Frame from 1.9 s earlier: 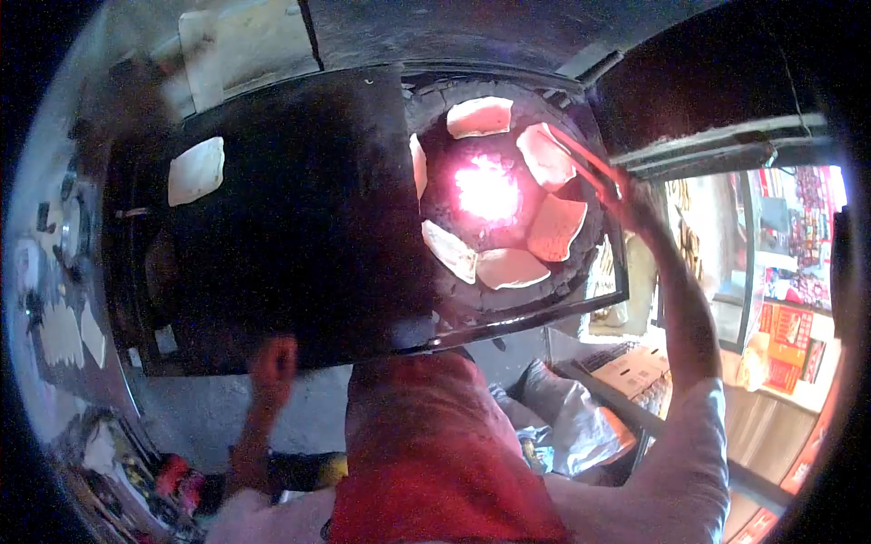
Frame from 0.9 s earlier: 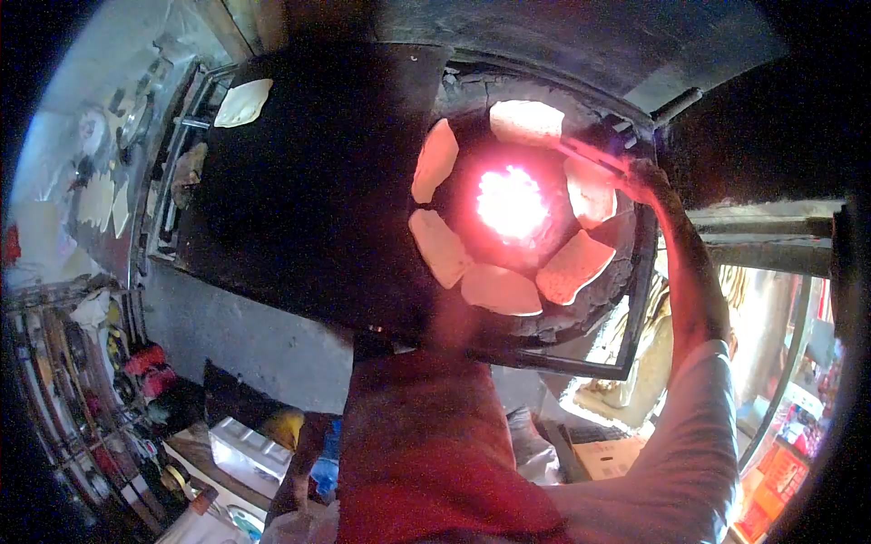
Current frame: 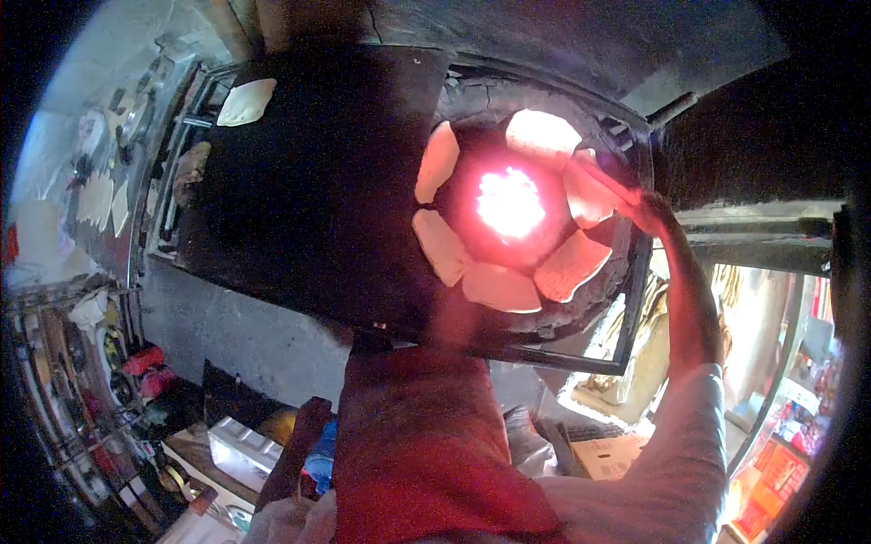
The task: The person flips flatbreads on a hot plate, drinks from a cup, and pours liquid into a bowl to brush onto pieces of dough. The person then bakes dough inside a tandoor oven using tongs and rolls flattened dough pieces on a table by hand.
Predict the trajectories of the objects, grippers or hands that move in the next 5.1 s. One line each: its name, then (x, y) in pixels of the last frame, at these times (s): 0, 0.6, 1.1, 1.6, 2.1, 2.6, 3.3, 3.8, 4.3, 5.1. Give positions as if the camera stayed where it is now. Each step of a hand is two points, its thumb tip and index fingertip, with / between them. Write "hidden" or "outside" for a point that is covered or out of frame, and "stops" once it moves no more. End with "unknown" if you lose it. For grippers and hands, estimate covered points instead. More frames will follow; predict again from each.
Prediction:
wooden tongs: (607, 182) (237, 172) (376, 104) (496, 97) (495, 88) (485, 335) (419, 227) (438, 266) (448, 476) (523, 461)
square flatbread: (246, 102) (242, 102) (385, 84) (487, 125) (486, 119) (475, 132) (475, 132) (475, 132) (475, 132) hidden
black sliding hot plate: (313, 190) (313, 190) (313, 190) (313, 190) (313, 190) (313, 190) (313, 190) (322, 183) (331, 189) (505, 218)
dirty rag: (191, 173) (191, 173) (191, 173) (191, 173) (191, 173) (191, 173) (191, 173) (193, 168) (202, 165) (373, 192)
left hand: (331, 416)/(329, 408) (265, 370)/(270, 371) (261, 353)/(270, 355) (285, 377)/(291, 377) (295, 391)/(304, 393) (269, 346)/(275, 348) (245, 331)/(250, 330) (191, 178)/(181, 170) (206, 151)/(211, 153) (379, 171)/(363, 167)
right hand: (621, 207)/(622, 194) (239, 187)/(248, 199) (399, 145)/(408, 131) (521, 101)/(525, 100) (507, 86)/(515, 84) (496, 369)/(514, 352) (435, 245)/(443, 242) (451, 311)/(480, 291) (423, 498)/(441, 499) (490, 474)/(505, 472)

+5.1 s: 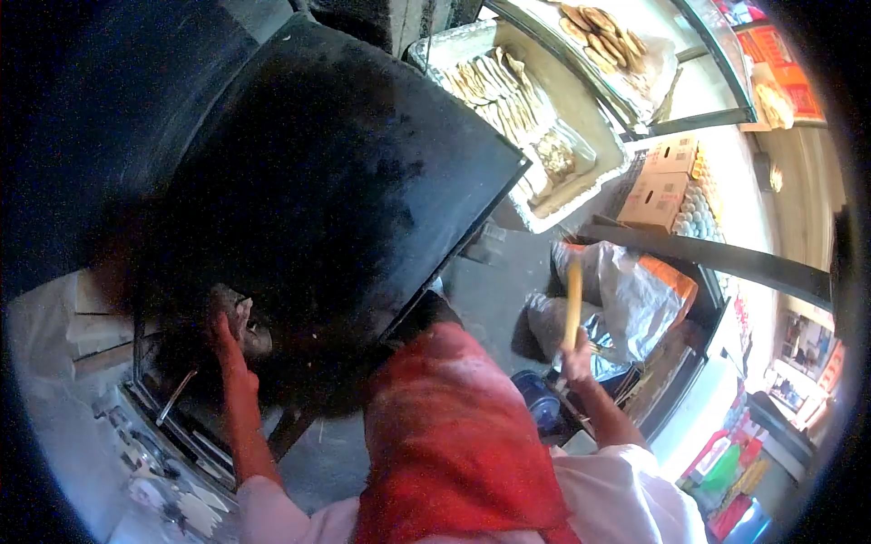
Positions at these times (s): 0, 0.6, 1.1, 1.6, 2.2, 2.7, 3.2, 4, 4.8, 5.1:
wooden tongs: (573, 302) outside outside hidden hidden hidden hidden (270, 458) (271, 468) (271, 468)
black sliding hot plate: (327, 197) (300, 195) stops
left hand: (216, 322)/(220, 320) (241, 399)/(238, 386) (322, 456)/(320, 448) (357, 462)/(359, 458) (373, 479)/(375, 473) (397, 471)/(393, 469) (384, 480)/(388, 475) outside/(404, 538) outside outside
right hand: (560, 342)/(573, 324) outside unknown

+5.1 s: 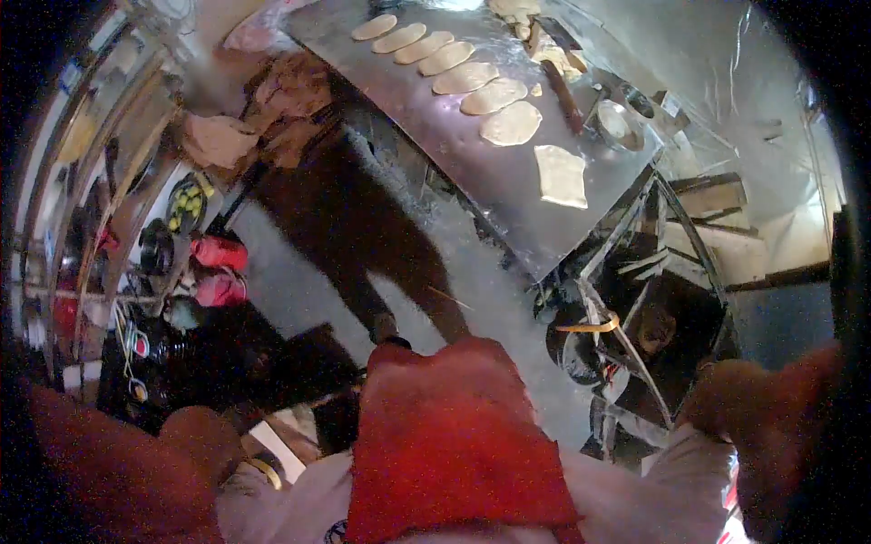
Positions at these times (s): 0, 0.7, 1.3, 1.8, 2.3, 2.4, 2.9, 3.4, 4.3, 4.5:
small dough scrap: (536, 90) (536, 90) (536, 90) (536, 90) (536, 90) (536, 90) (536, 90) (536, 90) (534, 90) (532, 57)
dough piece: (510, 125) (510, 125) (510, 125) (510, 125) (509, 124) (508, 126) (502, 139) (542, 114) (552, 126) (552, 126)

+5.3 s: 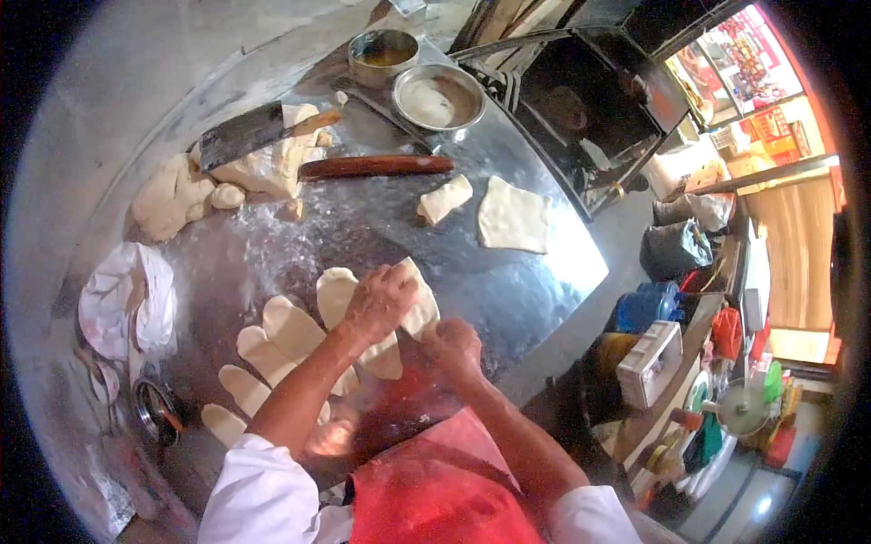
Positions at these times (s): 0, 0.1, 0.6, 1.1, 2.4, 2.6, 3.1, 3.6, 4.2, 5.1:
dough piece: (416, 299) (414, 299) (437, 315) (447, 292) (371, 219) stops
dough piece: (351, 316) (351, 316) (351, 316) (351, 316) (364, 327) (362, 329) (381, 342) (409, 364) (433, 264) (407, 266)
dough piece: (295, 332) (295, 332) (295, 332) (295, 332) (295, 332) (295, 332) (295, 332) (295, 332) (295, 332) (315, 351)
left hand: (404, 288)/(402, 278) (404, 292)/(402, 282) (441, 336)/(438, 299) (451, 313)/(436, 282) (339, 292)/(331, 289) (334, 292)/(330, 282) (360, 331)/(354, 317) (404, 382)/(400, 352) (441, 285)/(434, 248) (280, 311)/(278, 307)
right hand: (430, 336)/(436, 337) (434, 337)/(442, 339) (458, 348)/(461, 348) (480, 323)/(471, 306) (400, 373)/(399, 368) (396, 371)/(395, 367) (412, 380)/(417, 383) (417, 385)/(421, 383) (506, 330)/(497, 319) (354, 392)/(361, 379)

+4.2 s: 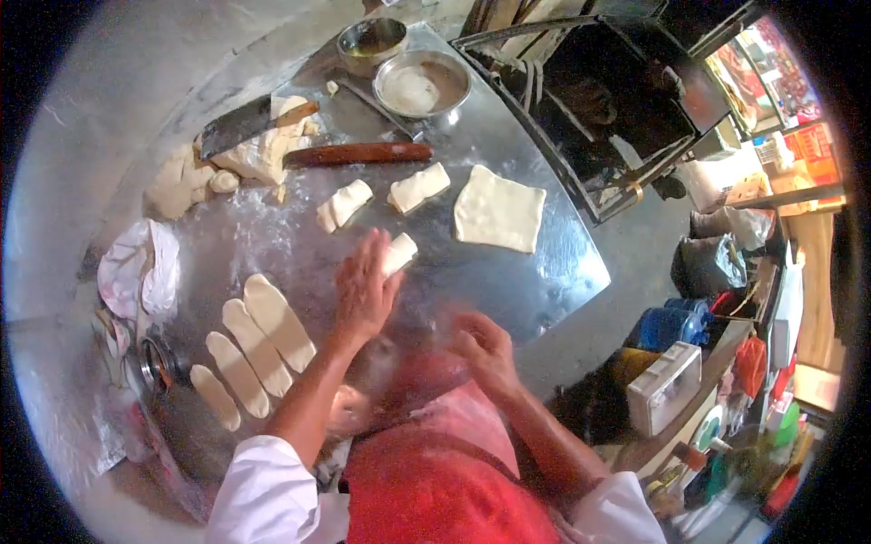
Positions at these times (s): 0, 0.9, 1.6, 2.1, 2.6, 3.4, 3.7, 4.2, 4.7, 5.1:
dough piece: (396, 254) (371, 255) stops
dough piece: (279, 321) (282, 328) (292, 342) (327, 376) (285, 277) (282, 264) stops
dough piece: (256, 347) (256, 347) (256, 347) (256, 347) (256, 347) (256, 347) (258, 351) (265, 361) (282, 382) (299, 395)
left hand: (395, 277)/(385, 239) (256, 288)/(255, 284) (277, 337)/(272, 320) (313, 396)/(313, 368) (290, 300)/(276, 265) (234, 279)/(228, 265) (228, 309)/(230, 306) (250, 361)/(249, 350) (264, 391)/(254, 365) (285, 407)/(275, 382)
right hand: (457, 334)/(453, 321) (305, 371)/(319, 360) (310, 370)/(320, 370) (327, 385)/(331, 375) (338, 375)/(336, 358) (321, 394)/(325, 384) (277, 391)/(293, 377) (269, 392)/(283, 386) (298, 407)/(307, 404) (294, 413)/(303, 402)

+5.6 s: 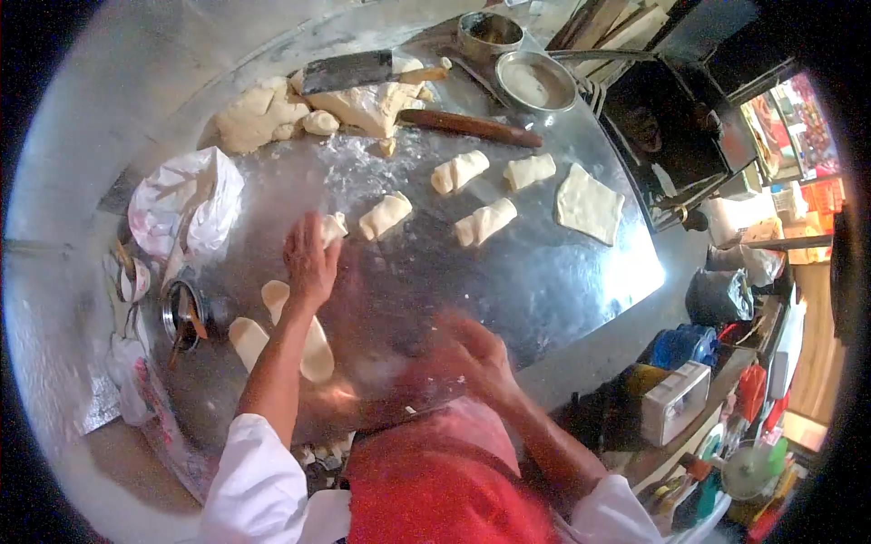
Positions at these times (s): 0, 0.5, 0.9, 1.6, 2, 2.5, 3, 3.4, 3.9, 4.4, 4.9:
dough piece: (305, 335) (305, 335) (298, 334) (310, 352) (325, 365) (335, 358) (293, 250) (276, 261) stops
dough piece: (250, 344) (250, 344) (250, 344) (250, 344) (250, 344) (250, 344) (250, 344) (250, 344) (256, 366) (267, 375) (278, 400)
left hand: (338, 246)/(323, 217) (330, 245)/(317, 215) (269, 290)/(266, 287) (290, 340)/(287, 333) (310, 368)/(300, 334) (325, 376)/(324, 344) (295, 263)/(279, 239) (254, 306)/(239, 282) (242, 353)/(238, 343) (258, 371)/(252, 358) (274, 412)/(269, 383)
right hand: (448, 343)/(444, 332) (428, 373)/(428, 360) (326, 380)/(335, 369) (322, 387)/(329, 390) (338, 393)/(343, 394) (339, 387)/(338, 373) (412, 367)/(409, 355) (320, 400)/(324, 385) (277, 394)/(286, 386) (281, 400)/(290, 401) (276, 408)/(277, 403)

